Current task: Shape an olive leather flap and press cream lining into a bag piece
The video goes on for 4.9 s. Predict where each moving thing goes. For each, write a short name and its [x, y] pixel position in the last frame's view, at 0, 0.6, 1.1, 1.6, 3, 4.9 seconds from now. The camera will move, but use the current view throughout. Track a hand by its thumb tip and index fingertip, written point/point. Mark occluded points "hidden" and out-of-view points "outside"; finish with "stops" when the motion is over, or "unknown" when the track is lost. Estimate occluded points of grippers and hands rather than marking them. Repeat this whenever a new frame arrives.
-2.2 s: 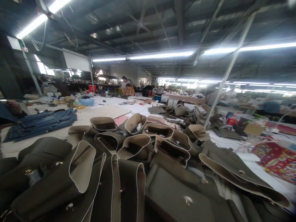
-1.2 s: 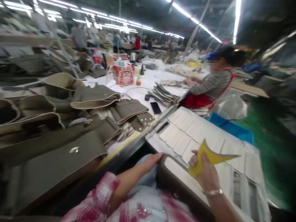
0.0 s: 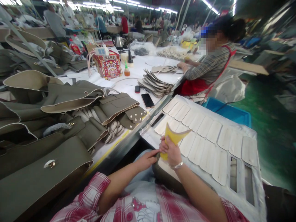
yellow plastic scraper: [172, 139] [170, 135] [180, 136] hidden [260, 215] hidden
olive bag piece with cream base lining: [169, 173] [167, 171] [169, 171] [174, 175] [175, 176] [167, 158]
left hand: [157, 159]/[163, 150] [159, 155]/[164, 151] [159, 154]/[163, 150] [166, 154]/[165, 151] [171, 156]/[170, 155] [110, 146]/[110, 135]
right hand: [168, 134]/[163, 139] [165, 131]/[161, 136] [176, 133]/[172, 136] unknown

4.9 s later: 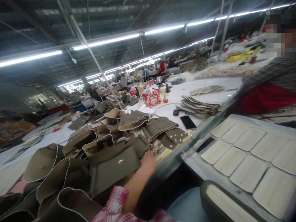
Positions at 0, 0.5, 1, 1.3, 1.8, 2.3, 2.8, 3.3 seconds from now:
olive bag body with metal clasp: [113, 170] [113, 170] [115, 169] [105, 167] [103, 163] [100, 159] [104, 160] [105, 163]
left hand: [153, 162]/[152, 152] [149, 151]/[150, 151] [151, 170]/[152, 167] [134, 155]/[137, 157] [135, 142]/[135, 142] [128, 138]/[128, 136] [136, 141]/[136, 137] [135, 142]/[136, 137]

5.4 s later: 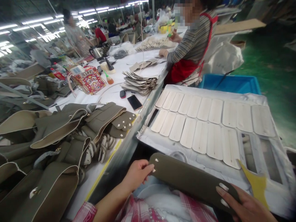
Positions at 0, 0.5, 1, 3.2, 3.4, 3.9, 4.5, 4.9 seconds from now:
oval olive leather flap with studs: [193, 182] [184, 177] [186, 180] [188, 179] [188, 179] [184, 180] [186, 179] [188, 177]
left hand: [153, 165]/[150, 173] [155, 166]/[148, 171] [155, 169]/[148, 172] [152, 165]/[148, 163] [169, 173]/[175, 156] [222, 210]/[221, 188] [225, 211]/[225, 188] [224, 209]/[226, 184]

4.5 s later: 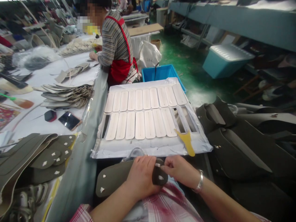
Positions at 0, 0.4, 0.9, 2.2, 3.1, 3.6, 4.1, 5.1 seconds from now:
oval olive leather flap with studs: [128, 178] [129, 174] [130, 176] [120, 183] [115, 179] [115, 180] [118, 177] [125, 177]
left hand: [159, 182]/[157, 163] [159, 182]/[157, 159] [161, 186]/[159, 160] [91, 184]/[88, 192] [87, 180]/[91, 177] [94, 183]/[97, 173] [93, 183]/[97, 170] [95, 185]/[97, 170]
right hand: [163, 167]/[168, 172] [164, 168]/[168, 173] [164, 169]/[169, 173] [100, 193]/[94, 173] [97, 191]/[96, 172] [99, 194]/[97, 170] [108, 192]/[103, 168] [116, 193]/[111, 165]

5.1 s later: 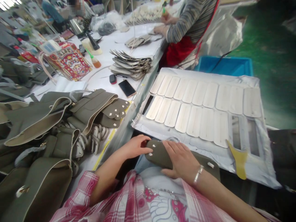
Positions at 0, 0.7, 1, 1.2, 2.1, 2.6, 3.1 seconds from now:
oval olive leather flap with studs: [180, 160] [178, 159] [181, 161] [182, 160] [181, 159] [190, 165] [178, 159]
left hand: [150, 151]/[151, 141] [210, 184]/[211, 163] [212, 184]/[214, 165] [212, 184]/[214, 165] [218, 187]/[215, 165] [172, 166]/[176, 143] [155, 156]/[156, 140]
right hand: [166, 168]/[166, 143] [226, 172]/[228, 180] [229, 177]/[230, 183] [230, 178]/[230, 184] [225, 171]/[230, 177] [232, 173]/[238, 164] [172, 166]/[174, 146]

